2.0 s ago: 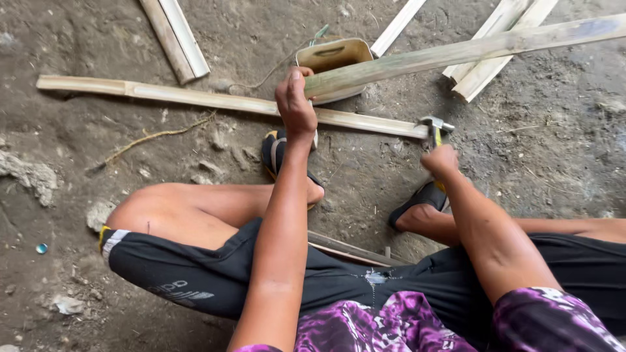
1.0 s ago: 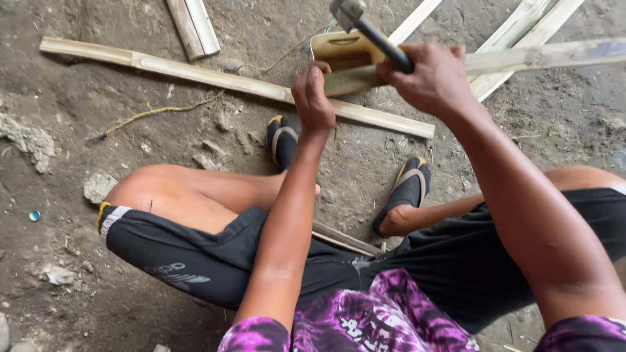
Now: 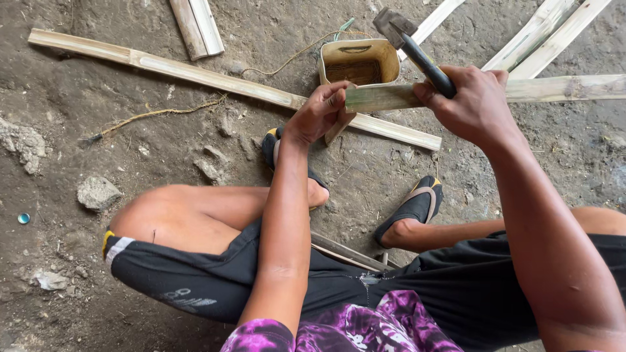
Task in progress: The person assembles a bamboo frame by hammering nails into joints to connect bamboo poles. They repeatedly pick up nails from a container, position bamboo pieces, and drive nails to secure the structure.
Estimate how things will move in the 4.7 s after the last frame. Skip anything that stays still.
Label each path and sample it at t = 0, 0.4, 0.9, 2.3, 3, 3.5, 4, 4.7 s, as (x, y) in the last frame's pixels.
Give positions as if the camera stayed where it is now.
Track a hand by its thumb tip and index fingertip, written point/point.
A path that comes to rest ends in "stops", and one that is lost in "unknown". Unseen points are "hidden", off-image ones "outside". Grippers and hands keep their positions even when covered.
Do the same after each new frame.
claw hammer with yellow and black handle: (419, 57) (420, 60) (431, 73) (406, 38) (410, 38) (418, 114) (424, 119) (410, 39)
long greenish bamboo slat frame: (509, 91) (518, 81) (519, 78) (515, 81) (518, 81) (517, 80) (525, 83) (529, 77)
short bamboo slat: (338, 126) (342, 117) (350, 99) (335, 127) stops
left hand: (341, 92)/(358, 94) (353, 62)/(354, 64) (351, 91)/(354, 87) (341, 78)/(343, 69) (352, 84)/(349, 67) (352, 87)/(351, 70) (351, 84)/(351, 69) (349, 81)/(347, 69)
right hand: (415, 89)/(426, 98) (421, 96)/(430, 105) (429, 99)/(438, 106) (406, 76)/(414, 82) (407, 74)/(417, 83) (421, 155)/(426, 141) (439, 167)/(439, 157) (397, 90)/(424, 85)

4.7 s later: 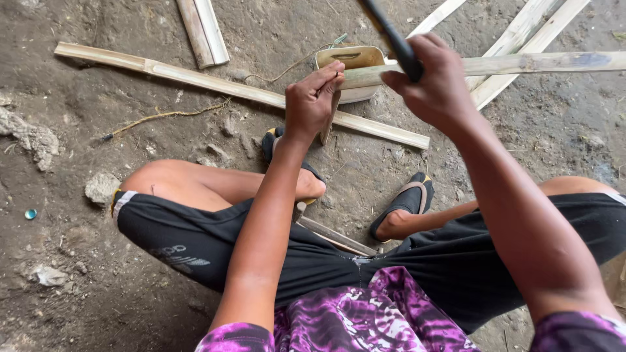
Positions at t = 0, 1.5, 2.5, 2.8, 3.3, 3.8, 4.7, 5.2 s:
claw hammer with yellow and black handle: (391, 35) (375, 52) (441, 75) (453, 72) (502, 61) (385, 107) (387, 96) (401, 87)
long greenish bamboo slat frame: (494, 66) (469, 78) (484, 73) (487, 74) (478, 72) (494, 74) (486, 72) (488, 78)
left hand: (341, 79)/(340, 68) (352, 108)/(341, 70) (365, 79)/(353, 77) (363, 78)/(350, 75) (364, 81)/(351, 78) (370, 81)/(352, 78) (370, 81)/(352, 78) (361, 80)/(349, 72)
right hand: (382, 80)/(406, 76) (375, 88)/(387, 74) (420, 111)/(419, 126) (453, 108)/(438, 135) (465, 113)/(447, 139) (402, 117)/(413, 136) (400, 126)/(407, 149) (418, 122)/(412, 142)

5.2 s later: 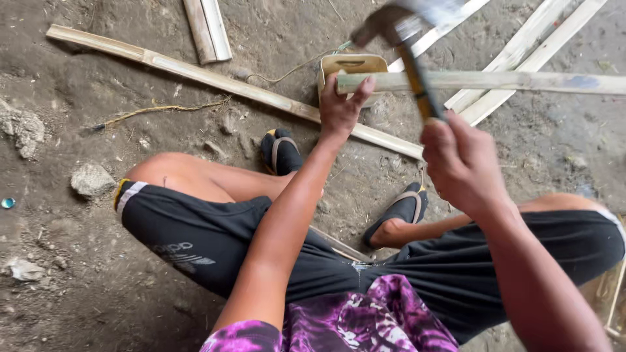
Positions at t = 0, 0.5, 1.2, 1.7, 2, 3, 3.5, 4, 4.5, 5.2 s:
claw hammer with yellow and black handle: (418, 83) (422, 33) outside outside outside (436, 28) (446, 17) (424, 68) (450, 32) (424, 88)
long greenish bamboo slat frame: (494, 81) (494, 76) (496, 68) (496, 61) (494, 69) (490, 74) (492, 68) (497, 70) (499, 65) (495, 72)
short bamboo slat: hidden hidden (347, 102) (349, 90) (344, 106) (337, 111) (336, 108) (337, 110) (335, 108) (335, 115)
left hand: (371, 77)/(358, 69) (337, 69)/(345, 63) (351, 108)/(349, 102) (357, 96)/(355, 94) (346, 48)/(349, 47) (347, 59)/(341, 54) (350, 65)/(344, 55) (352, 70)/(347, 65) (351, 61)/(346, 51) (354, 92)/(351, 57)
right hand: (432, 118)/(424, 138) (413, 83)/(422, 84) (416, 67)/(427, 60) (419, 62)/(428, 56) (413, 56)/(424, 53) (406, 52)/(416, 55) (418, 42)/(429, 49) (416, 124)/(431, 124) (416, 88)/(429, 106) (423, 131)/(430, 147)

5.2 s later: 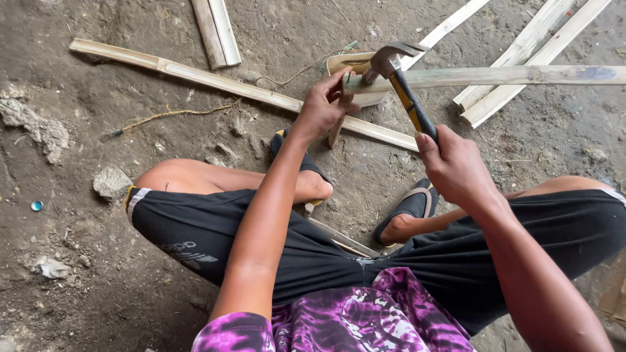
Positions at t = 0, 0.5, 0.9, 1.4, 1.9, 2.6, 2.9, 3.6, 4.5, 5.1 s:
claw hammer with yellow and black handle: (409, 101) (393, 77) (389, 78) (426, 54) (479, 53) outside (525, 166) (468, 172) stops
long greenish bamboo slat frame: (494, 75) (498, 62) (491, 59) (495, 75) (514, 83) (491, 68) (483, 94) (457, 24) (343, 129) (249, 137)
short bamboo slat: (337, 123) (333, 119) (331, 116) (332, 125) (335, 130) (348, 112) (338, 135) (229, 70) (94, 70) (38, 70)
left hand: (356, 101)/(352, 67) (353, 103)/(343, 67) (354, 101)/(345, 78) (356, 104)/(347, 67) (356, 111)/(343, 74) (464, 102)/(466, 54) (502, 98)/(499, 84) (382, 7)/outside (294, 124)/(292, 116) (300, 148)/(301, 146)
right hand: (422, 136)/(430, 151) (409, 110)/(425, 132) (415, 111)/(423, 124) (437, 100)/(434, 120) (450, 97)/(440, 116) outside/(619, 133) (489, 182)/(496, 187) unknown

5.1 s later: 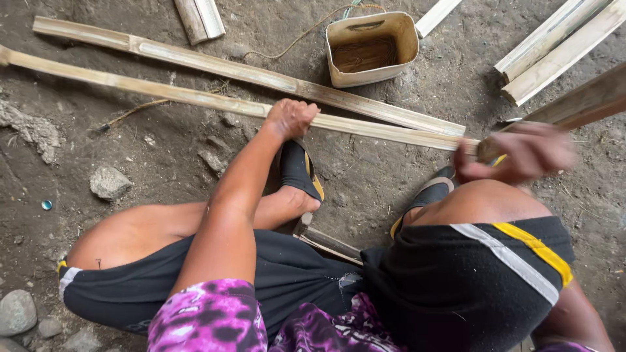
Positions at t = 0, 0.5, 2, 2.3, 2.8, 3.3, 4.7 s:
long greenish bamboo slat frame: (249, 108) (210, 85) (189, 107) (161, 88) (171, 94) (146, 96) (202, 109)
long yellowish bamboo slat: (249, 74) (247, 63) (212, 130) (178, 108) (183, 102) (209, 80) (288, 126)
short bamboo slat: (4, 56) hidden outside outside outside hidden hidden
left hand: (307, 118)/(308, 116) (292, 116)/(294, 101) (346, 83)/(350, 68) (354, 94)/(353, 87) (356, 88)/(358, 81) (354, 74)/(357, 60) (449, 116)/(454, 75)
right hand: (457, 135)/(503, 128) (452, 93)/(474, 60) (476, 115)/(472, 86) (499, 114)/(484, 100) (500, 107)/(494, 95) (487, 109)/(479, 99) (448, 120)/(483, 73)

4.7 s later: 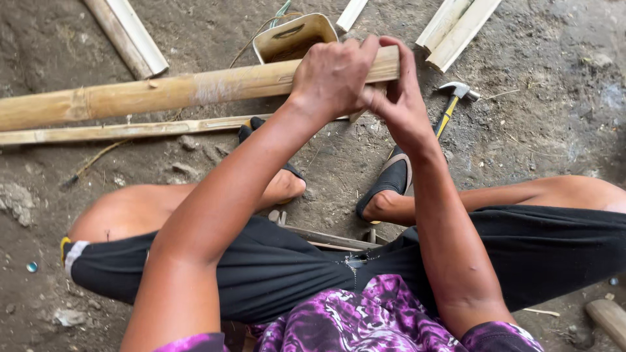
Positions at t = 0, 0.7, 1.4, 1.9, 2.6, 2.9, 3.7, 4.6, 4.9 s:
claw hammer with yellow and black handle: (447, 114) (447, 114) (447, 114) (447, 114) (447, 114) (447, 114) (447, 114) (467, 112) (534, 61)
long greenish bamboo slat frame: (156, 129) (197, 100) (218, 89) (210, 90) (200, 91) (196, 91) (186, 112) (181, 109) (173, 120)
long yellowish bamboo slat: (186, 90) (212, 80) (215, 71) (221, 74) (233, 69) (217, 67) (211, 63) (206, 65) (199, 69)
small metal nail: hidden hidden hidden hidden (327, 52) (336, 49) (386, 30) hidden hidden
left hand: (376, 86)/(366, 50) (377, 95)/(354, 73) (373, 91)/(380, 73) (316, 65)/(319, 63) (325, 44)/(322, 48) (311, 52)/(307, 49) (399, 19)/(395, 19) (401, 47)/(399, 46) (400, 47)/(400, 50)
right hand: (367, 85)/(385, 42) (373, 104)/(383, 65) (391, 74)/(389, 55) (398, 75)/(399, 57) (403, 73)/(404, 54) (397, 66)/(399, 47) (399, 59)/(397, 41) (454, 110)/(455, 116) (509, 92)/(500, 86)

